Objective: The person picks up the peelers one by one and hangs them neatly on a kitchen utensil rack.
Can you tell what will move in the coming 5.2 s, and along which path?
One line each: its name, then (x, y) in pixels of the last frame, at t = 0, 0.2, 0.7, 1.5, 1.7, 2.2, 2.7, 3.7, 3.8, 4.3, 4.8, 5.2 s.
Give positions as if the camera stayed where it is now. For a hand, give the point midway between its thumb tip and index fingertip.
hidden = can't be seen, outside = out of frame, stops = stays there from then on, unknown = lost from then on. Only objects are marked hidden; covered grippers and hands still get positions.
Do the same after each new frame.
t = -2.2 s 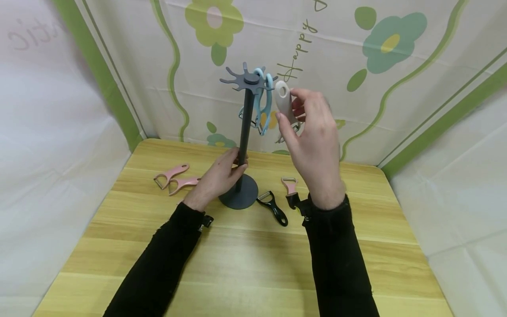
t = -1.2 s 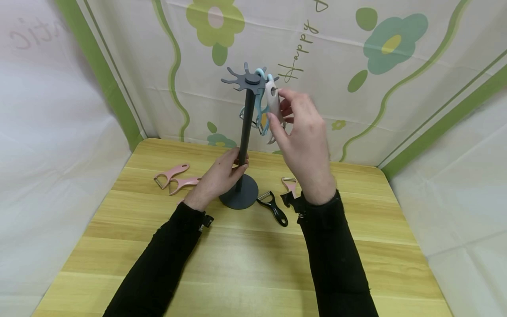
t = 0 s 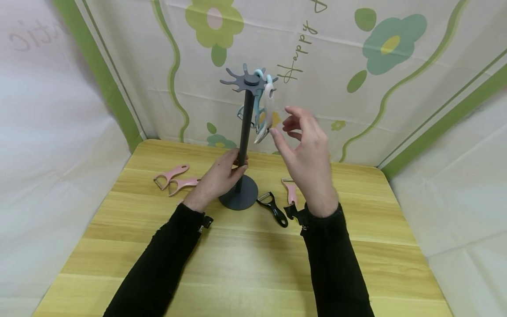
right hand: (278, 119) (284, 126) (291, 138) (301, 154) (302, 158) (299, 170) (295, 181) (291, 194) stops

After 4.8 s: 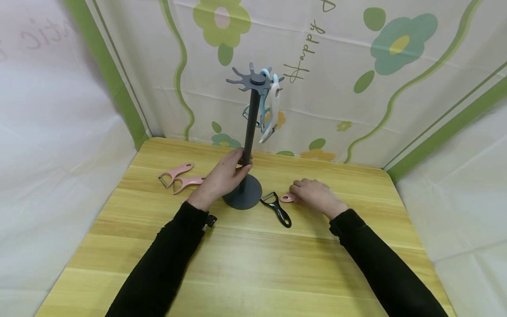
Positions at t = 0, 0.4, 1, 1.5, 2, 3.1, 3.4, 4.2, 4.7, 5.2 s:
pink peeler: (291, 198) (288, 194) (287, 184) (289, 171) (293, 159) (296, 130) (293, 123) (274, 113) (267, 112) (266, 113)
right hand: (293, 198) (293, 196) (290, 186) (290, 174) (295, 159) (296, 130) (294, 124) (275, 113) (269, 113) (265, 117)

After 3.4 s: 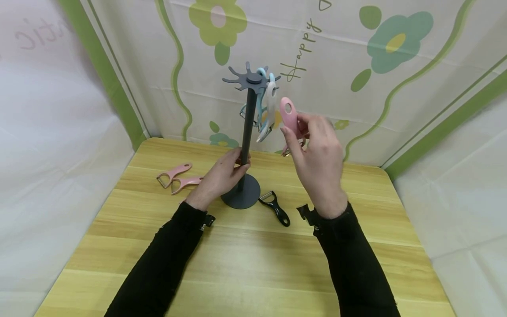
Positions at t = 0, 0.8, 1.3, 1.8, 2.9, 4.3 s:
pink peeler: (290, 122) (271, 112) (264, 111) (263, 112) (253, 115) (253, 115)
left hand: (249, 163) (250, 162) (249, 162) (249, 162) (247, 161) (202, 146)
right hand: (291, 122) (272, 112) (265, 112) (262, 116) (261, 133) (237, 154)

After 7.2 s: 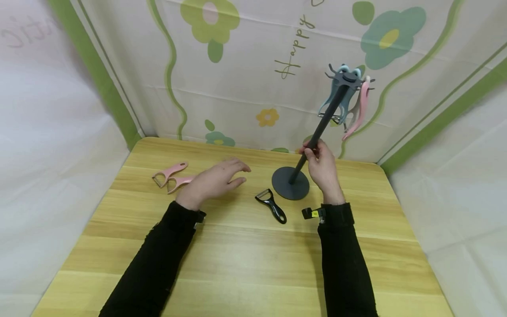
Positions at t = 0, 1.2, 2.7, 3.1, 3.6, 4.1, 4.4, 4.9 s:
black peeler: (272, 205) (276, 209) (279, 176) (280, 163) (284, 148) (285, 123) (288, 110) (299, 91)
left hand: (247, 177) (277, 210) (280, 179) (282, 166) (286, 148) (287, 123) (290, 109) (300, 91)

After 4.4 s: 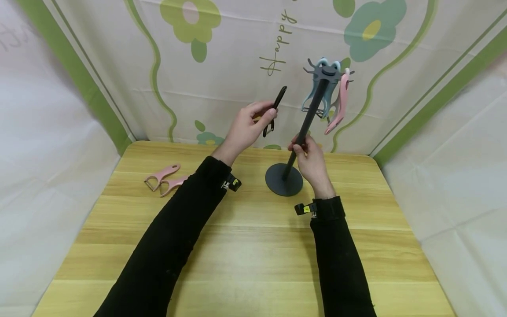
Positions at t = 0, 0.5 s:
black peeler: (275, 107) (284, 87)
left hand: (276, 106) (285, 87)

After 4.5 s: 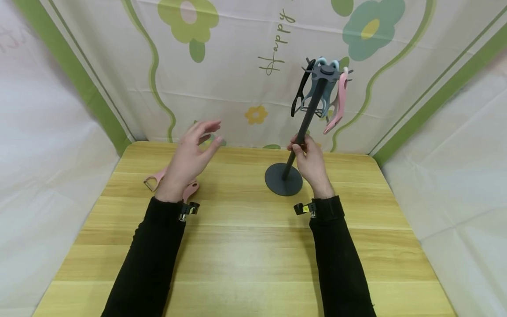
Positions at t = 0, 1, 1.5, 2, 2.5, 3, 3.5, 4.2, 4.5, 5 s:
pink peeler: (158, 176) (158, 176) (158, 176) (158, 176) (158, 176) (170, 168) (169, 168) (179, 146) (195, 138) (220, 143)
left hand: (220, 129) (186, 137) (173, 146) (170, 162) (167, 166) (163, 171) (161, 172) (176, 151) (191, 143) (206, 142)

